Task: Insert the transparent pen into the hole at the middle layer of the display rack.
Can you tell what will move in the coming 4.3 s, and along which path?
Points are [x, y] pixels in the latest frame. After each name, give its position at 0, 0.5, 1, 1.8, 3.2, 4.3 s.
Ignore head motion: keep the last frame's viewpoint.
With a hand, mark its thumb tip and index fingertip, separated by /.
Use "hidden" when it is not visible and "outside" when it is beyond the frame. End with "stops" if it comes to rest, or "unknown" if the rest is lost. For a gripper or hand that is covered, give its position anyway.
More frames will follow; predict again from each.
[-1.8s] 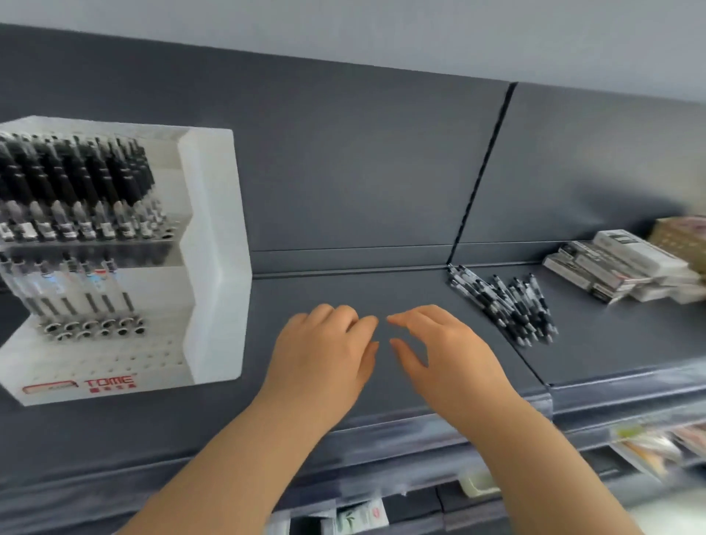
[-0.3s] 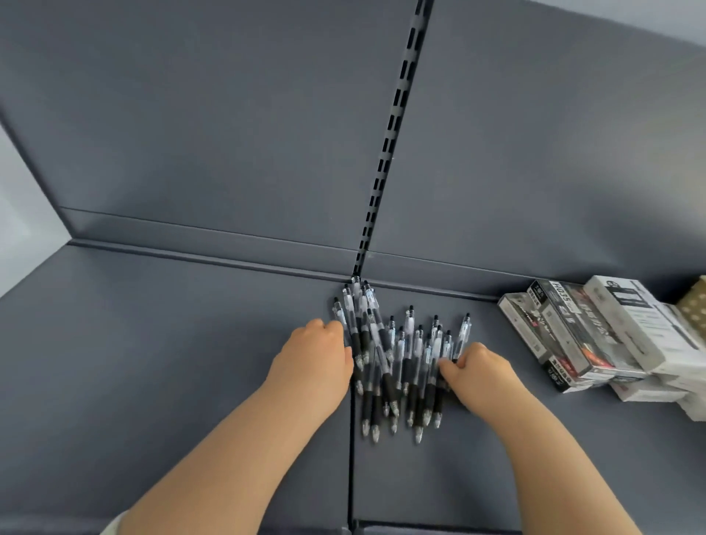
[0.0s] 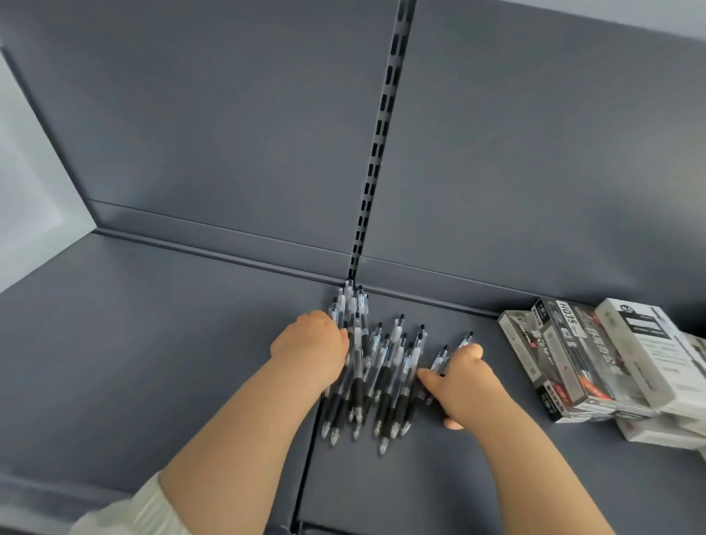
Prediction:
transparent pen with black grip: [333, 317] [357, 336] [338, 353] [139, 317] outside outside
transparent pen with black grip: [461, 347] [454, 356] [437, 357] [210, 315] outside outside
left hand: [338, 323]/[315, 327] [361, 336]/[340, 359] [342, 337]/[343, 344] [142, 307]/[147, 298] outside outside
right hand: [419, 383]/[442, 334] [421, 376]/[458, 348] [431, 376]/[463, 383] [203, 323]/[199, 327] outside outside

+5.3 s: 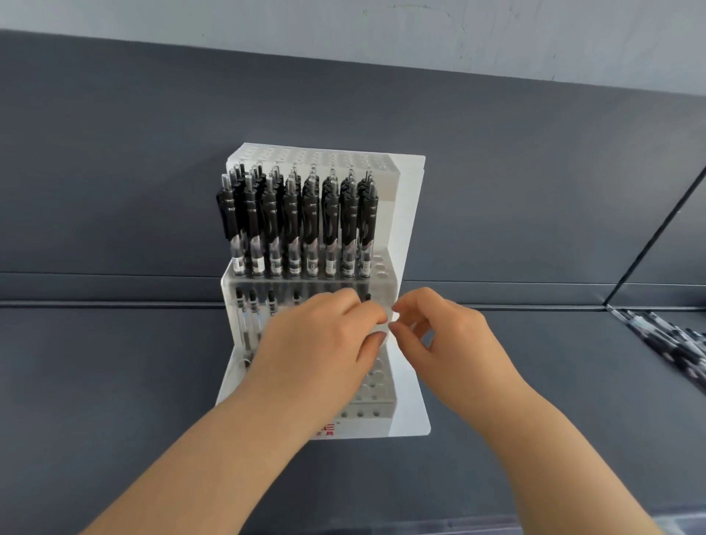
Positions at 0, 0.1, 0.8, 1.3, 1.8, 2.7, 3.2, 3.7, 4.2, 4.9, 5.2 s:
transparent pen with black grip: hidden hidden hidden hidden hidden outside outside [649, 375] [612, 368] [353, 367] [323, 351]
transparent pen with black grip: hidden hidden outside outside outside outside outside [684, 361] [655, 353] [450, 293] [407, 298]
left hand: [380, 337]/[382, 326] [402, 342]/[399, 336] [642, 463]/[627, 439] [655, 441]/[651, 416] outside outside outside [663, 390]/[669, 378] [617, 365]/[630, 358] [360, 368]/[374, 355] [329, 353]/[341, 323]
right hand: [392, 323]/[390, 308] [412, 334]/[409, 320] [699, 451]/[671, 420] outside outside outside outside [677, 367]/[673, 369] [639, 356]/[644, 349] [443, 290]/[442, 290] [402, 299]/[411, 305]

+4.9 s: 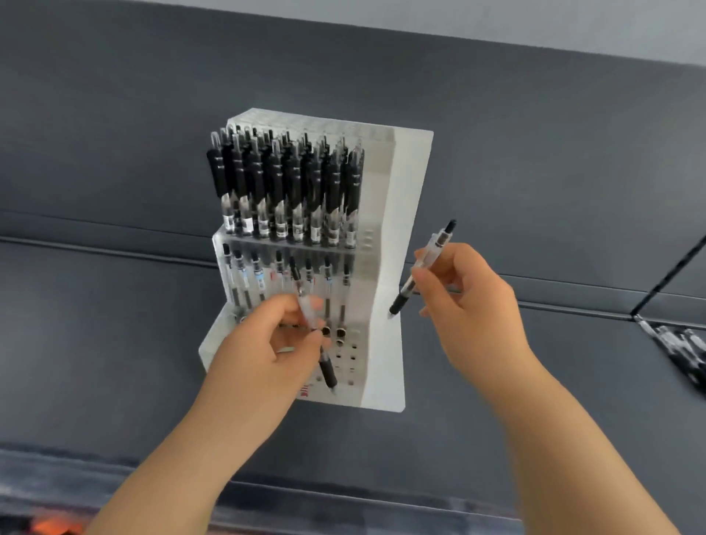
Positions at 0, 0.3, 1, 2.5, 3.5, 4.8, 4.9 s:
transparent pen with black grip: [314, 329] [290, 310] [288, 293] [224, 297] stops
transparent pen with black grip: [421, 269] [382, 271] [358, 302] stops
left hand: [321, 331]/[333, 319] [294, 313]/[307, 285] [287, 277]/[300, 266] [215, 289]/[219, 296] [540, 444]/[544, 408] outside outside
right hand: [416, 266]/[416, 266] [378, 272]/[384, 278] [359, 295]/[360, 287] [264, 312]/[259, 321] [554, 430]/[555, 411] outside outside

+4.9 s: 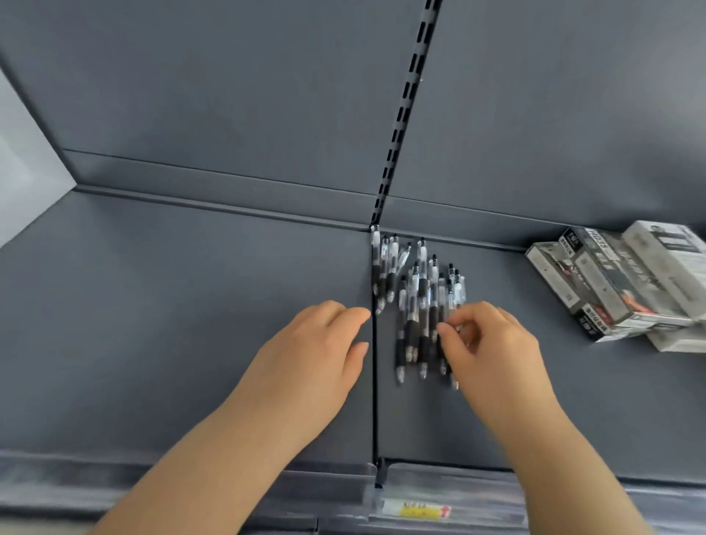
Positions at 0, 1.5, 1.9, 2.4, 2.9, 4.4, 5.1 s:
transparent pen with black grip: hidden [326, 246] [164, 255] [55, 265] outside outside outside
transparent pen with black grip: hidden [383, 259] [222, 274] [125, 269] [25, 231] outside outside
left hand: [370, 328]/[377, 288] [346, 288]/[339, 290] [132, 318]/[130, 286] [30, 277]/[43, 246] outside outside outside
right hand: [442, 323]/[446, 324] [385, 277]/[386, 275] [187, 287]/[174, 282] [71, 264]/[61, 275] outside outside outside

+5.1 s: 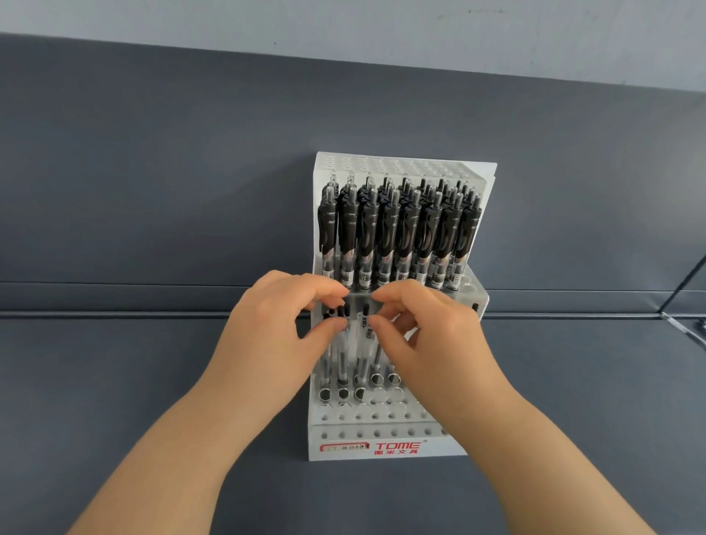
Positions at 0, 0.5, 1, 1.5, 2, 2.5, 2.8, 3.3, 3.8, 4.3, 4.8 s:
transparent pen with black grip: [705, 344] [705, 344] [705, 344] [705, 344] [705, 344] [705, 344] [705, 344] [705, 344] [704, 331] outside outside
left hand: [342, 323]/[351, 294] [343, 324]/[359, 312] [340, 352]/[352, 335] [484, 417]/[471, 396] outside/[702, 423] outside outside outside outside/[700, 345] outside outside
right hand: [370, 318]/[367, 295] [378, 322]/[367, 311] [385, 341]/[372, 311] [495, 391]/[483, 371] outside outside outside outside outside outside outside

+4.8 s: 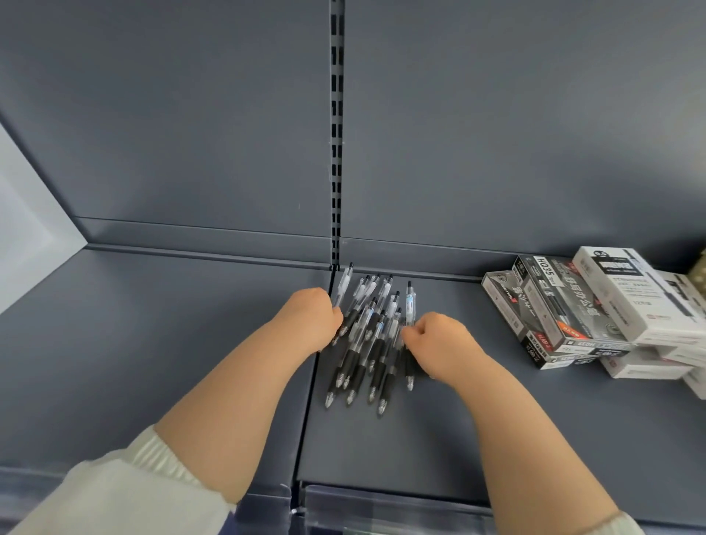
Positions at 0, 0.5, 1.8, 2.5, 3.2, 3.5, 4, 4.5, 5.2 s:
transparent pen with black grip: [340, 296] [292, 271] outside outside outside outside outside outside outside
transparent pen with black grip: [410, 333] [336, 265] outside outside outside outside outside outside outside
left hand: [328, 305]/[320, 319] [294, 285]/[300, 261] outside outside outside outside outside outside outside
right hand: [407, 327]/[422, 347] [334, 278]/[334, 269] [24, 263]/outside outside outside outside outside outside outside

